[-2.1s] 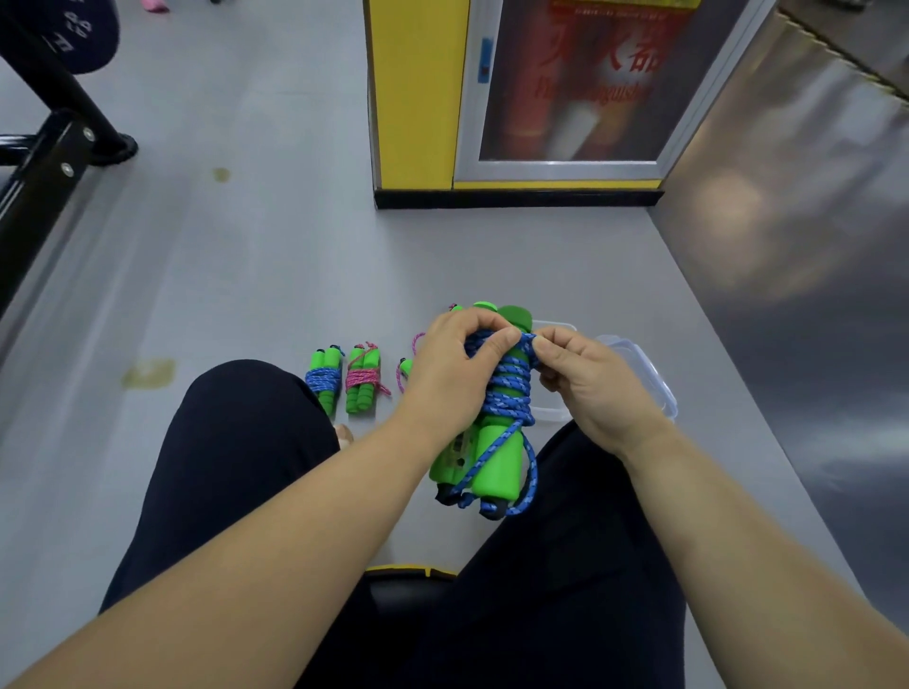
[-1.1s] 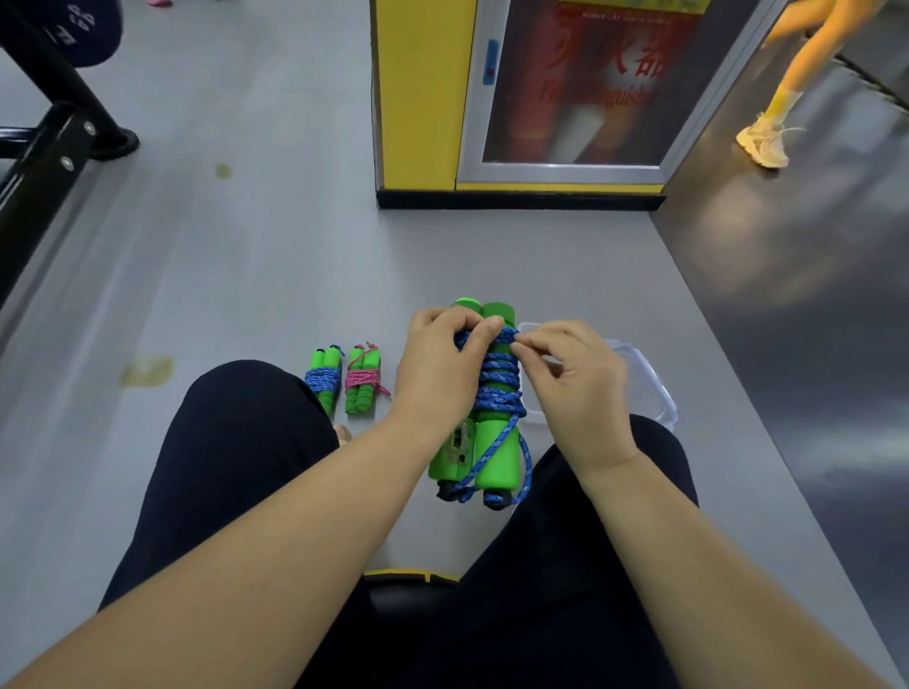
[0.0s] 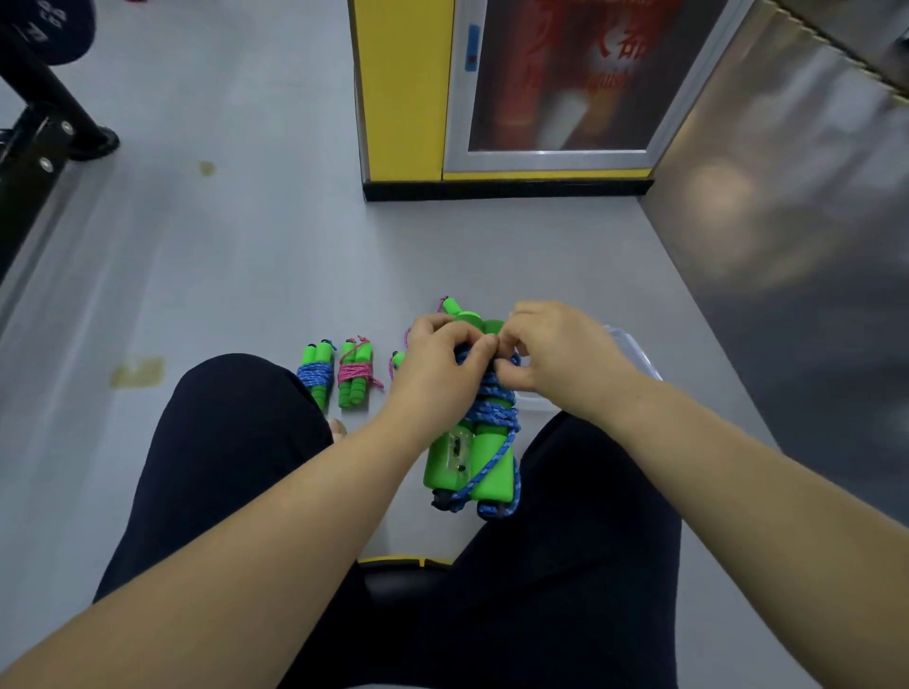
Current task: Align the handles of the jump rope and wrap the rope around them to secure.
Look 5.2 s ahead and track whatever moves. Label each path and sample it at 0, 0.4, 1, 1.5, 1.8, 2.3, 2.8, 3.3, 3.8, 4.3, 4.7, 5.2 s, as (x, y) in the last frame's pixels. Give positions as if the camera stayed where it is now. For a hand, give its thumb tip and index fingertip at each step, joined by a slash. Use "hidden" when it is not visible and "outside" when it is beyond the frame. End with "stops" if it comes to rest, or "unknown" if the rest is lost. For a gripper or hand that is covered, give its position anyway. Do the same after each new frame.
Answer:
blue jump rope with green handles: (483, 412) (469, 391) (459, 385) (465, 389) (470, 397) (492, 392) (502, 395) (487, 385) (495, 386) (488, 365) (497, 376) (481, 393)
left hand: (491, 338)/(496, 349) (487, 343)/(473, 301) (492, 355)/(471, 334) (492, 354)/(486, 332) (489, 363)/(483, 339) (505, 348)/(503, 334) (510, 359)/(502, 340) (498, 348)/(494, 320) (509, 349)/(502, 327) (494, 324)/(490, 307) (503, 332)/(505, 325) (485, 328)/(495, 345)
right hand: (495, 354)/(505, 351) (497, 337)/(495, 334) (495, 343)/(495, 352) (503, 347)/(514, 352) (505, 379)/(514, 382) (530, 359)/(534, 370) (533, 359)/(541, 388) (510, 371)/(512, 374) (530, 372)/(531, 354) (518, 367)/(518, 381) (512, 350)/(510, 310) (502, 363)/(514, 358)

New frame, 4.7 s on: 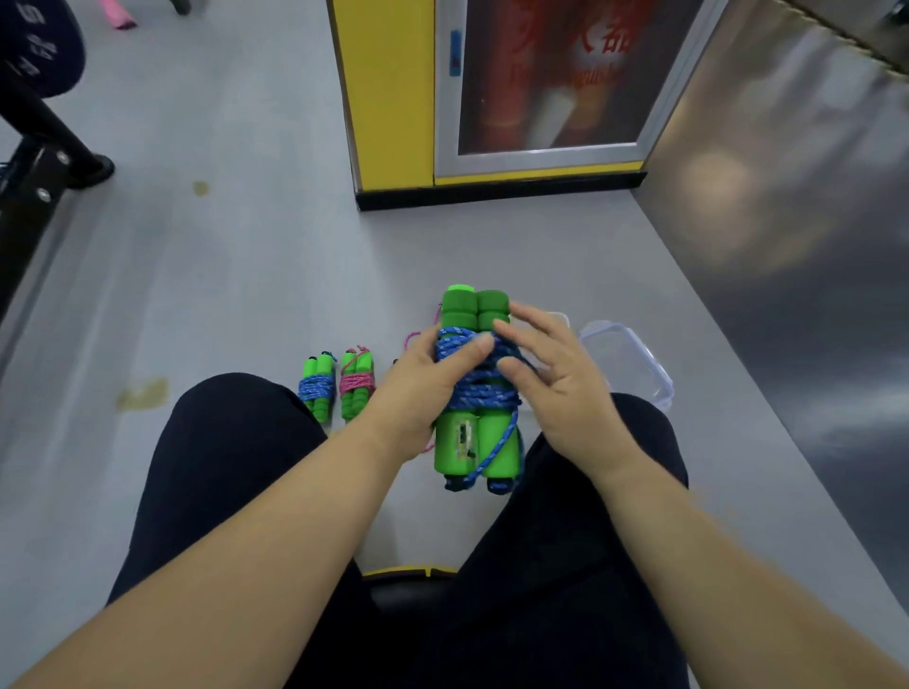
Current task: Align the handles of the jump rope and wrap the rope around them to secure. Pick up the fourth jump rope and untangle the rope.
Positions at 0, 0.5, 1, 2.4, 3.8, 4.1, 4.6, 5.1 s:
blue jump rope with green handles: (477, 386) (467, 404) (416, 363) (390, 414) (386, 430) stops
pink jump rope with green handles: (426, 328) (426, 328) (426, 328) (425, 345) (434, 320) (458, 326) (458, 294) (410, 408)
left hand: (492, 337)/(494, 330) (474, 334)/(487, 350) (423, 318)/(430, 347) (383, 412)/(379, 415) (388, 269)/(381, 267) (412, 231)/(400, 224) (492, 241)/(484, 244) (460, 354)/(450, 333)
right hand: (502, 355)/(498, 315) (493, 368)/(505, 362) (426, 345)/(415, 351) (418, 389)/(426, 379) (569, 269)/(554, 276) (612, 213)/(586, 240) (501, 278)/(488, 235) (510, 234)/(521, 228)

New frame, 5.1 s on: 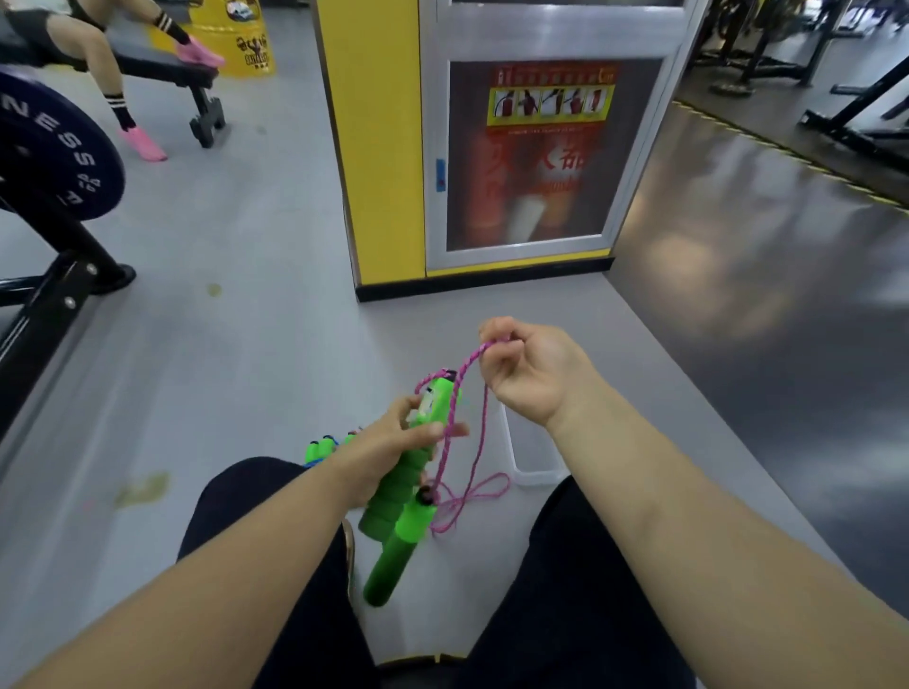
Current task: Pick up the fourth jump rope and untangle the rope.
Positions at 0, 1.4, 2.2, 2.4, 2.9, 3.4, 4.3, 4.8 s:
pink jump rope with green handles: (419, 476) (451, 504) (444, 337) (441, 276) (430, 332) (387, 309) (471, 351) (406, 327)
left hand: (458, 428)/(448, 410) (450, 433)/(464, 458) (460, 349)/(464, 366) (457, 277)/(469, 303) (452, 327)/(466, 338) (409, 298)/(414, 308) (490, 341)/(510, 351) (423, 302)/(433, 313)
right hand: (493, 327)/(501, 324) (478, 434)/(448, 445) (488, 352)/(509, 284) (505, 284)/(492, 302) (508, 347)/(504, 374) (562, 385)/(564, 406) (499, 284)/(493, 301) (499, 386)/(489, 397)

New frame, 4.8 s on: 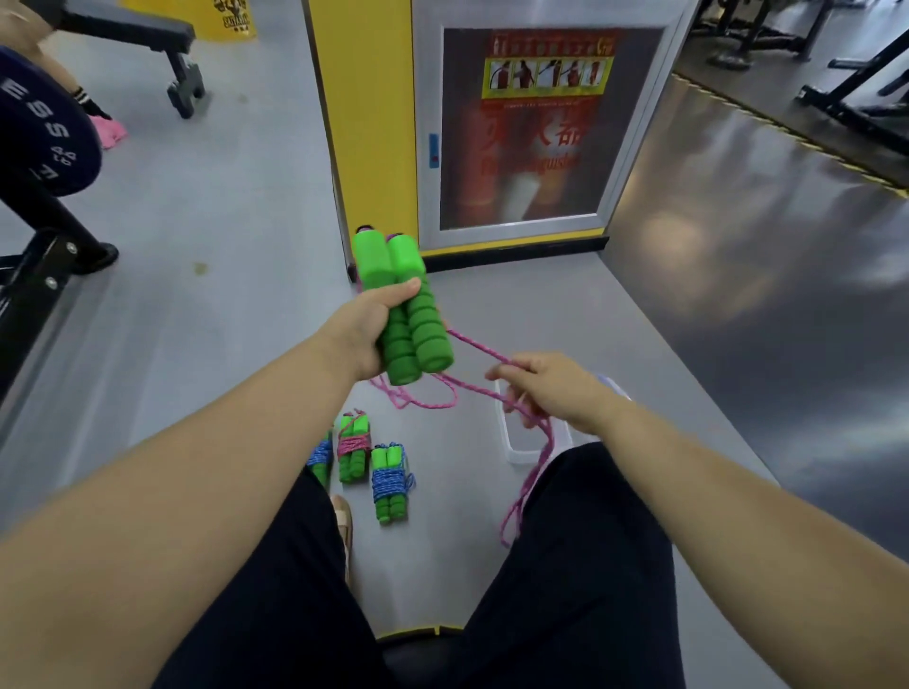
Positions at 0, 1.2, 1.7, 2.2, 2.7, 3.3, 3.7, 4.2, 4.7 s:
pink jump rope with green handles: (405, 313) (461, 319) (452, 363) (486, 409) (482, 384) (487, 369) (502, 359) (502, 297) (518, 325)
left hand: (422, 286)/(432, 298) (477, 306)/(497, 320) (473, 360)/(474, 370) (497, 226)/(514, 253) (539, 153)/(514, 215) (518, 315)/(512, 354) (531, 304)/(522, 342) (505, 283)/(483, 319) (563, 238)/(559, 282)
right hand: (497, 370)/(487, 382) (498, 285)/(509, 321) (564, 217)/(561, 231) (520, 212)/(532, 226) (552, 212)/(538, 239) (700, 156)/(694, 167) (539, 288)/(542, 272) (733, 175)/(731, 200) (540, 217)/(521, 229)

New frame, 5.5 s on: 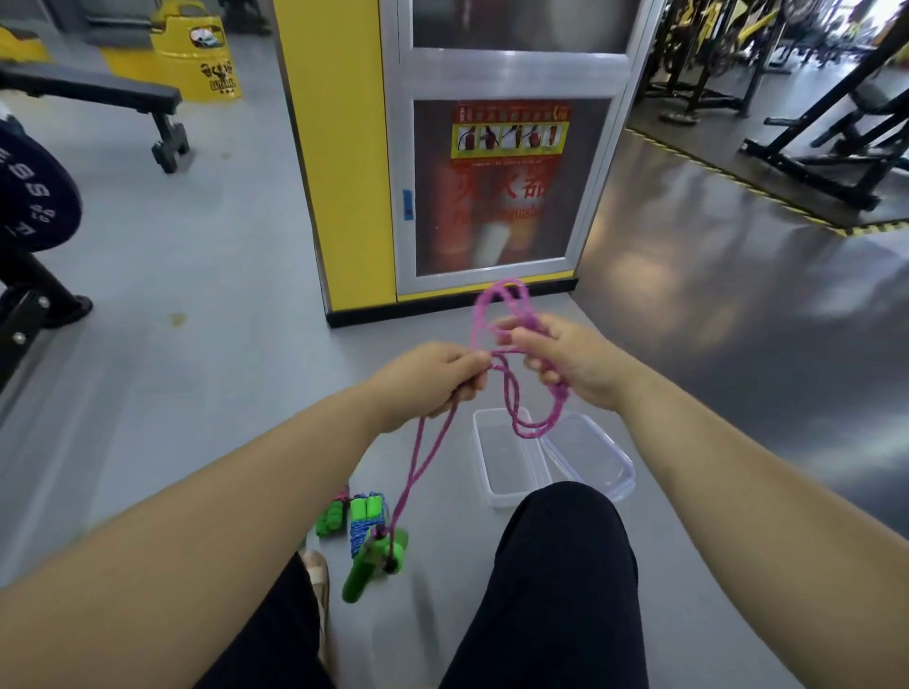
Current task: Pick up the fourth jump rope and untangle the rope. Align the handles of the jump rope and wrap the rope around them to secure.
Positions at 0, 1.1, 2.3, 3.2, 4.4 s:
pink jump rope with green handles: (462, 398) (451, 406) (449, 472) (437, 458) (409, 514)
left hand: (488, 353)/(479, 389) (420, 427)/(420, 444) (472, 408)/(472, 429) (448, 414)/(446, 427) (441, 464)/(443, 455)
right hand: (501, 336)/(498, 333) (577, 300)/(571, 321) (456, 400)/(480, 413) (469, 342)/(479, 341) (457, 394)/(469, 424)

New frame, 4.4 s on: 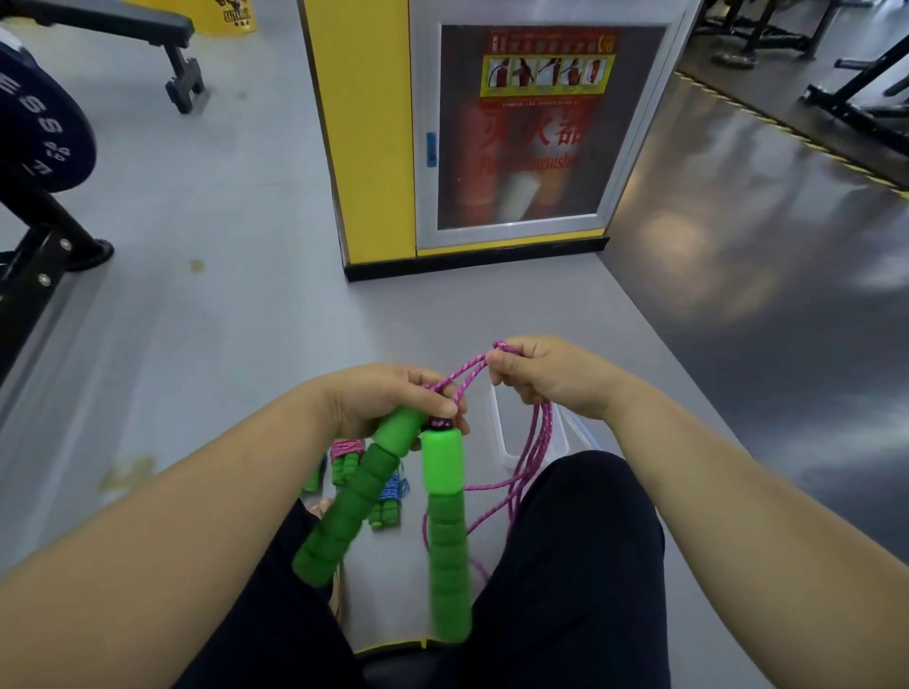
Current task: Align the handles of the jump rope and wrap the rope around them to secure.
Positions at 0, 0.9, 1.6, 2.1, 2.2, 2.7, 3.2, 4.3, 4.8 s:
pink jump rope with green handles: (426, 476) (499, 469) (432, 473) (450, 472) (450, 475) (450, 447) (428, 439) (468, 406) (443, 345)
left hand: (463, 427)/(464, 417) (534, 413)/(533, 404) (490, 454)/(492, 429) (507, 456)/(511, 424) (511, 451)/(506, 411) (465, 480)/(469, 473) (426, 478)/(443, 471) (412, 380)/(415, 389) (447, 384)/(441, 366)
right hand: (482, 354)/(494, 386) (543, 337)/(526, 363) (469, 421)/(465, 410) (455, 405)/(463, 399) (455, 409)/(460, 395) (475, 362)/(478, 376) (496, 372)/(483, 363) (446, 379)/(452, 377) (497, 400)/(475, 406)

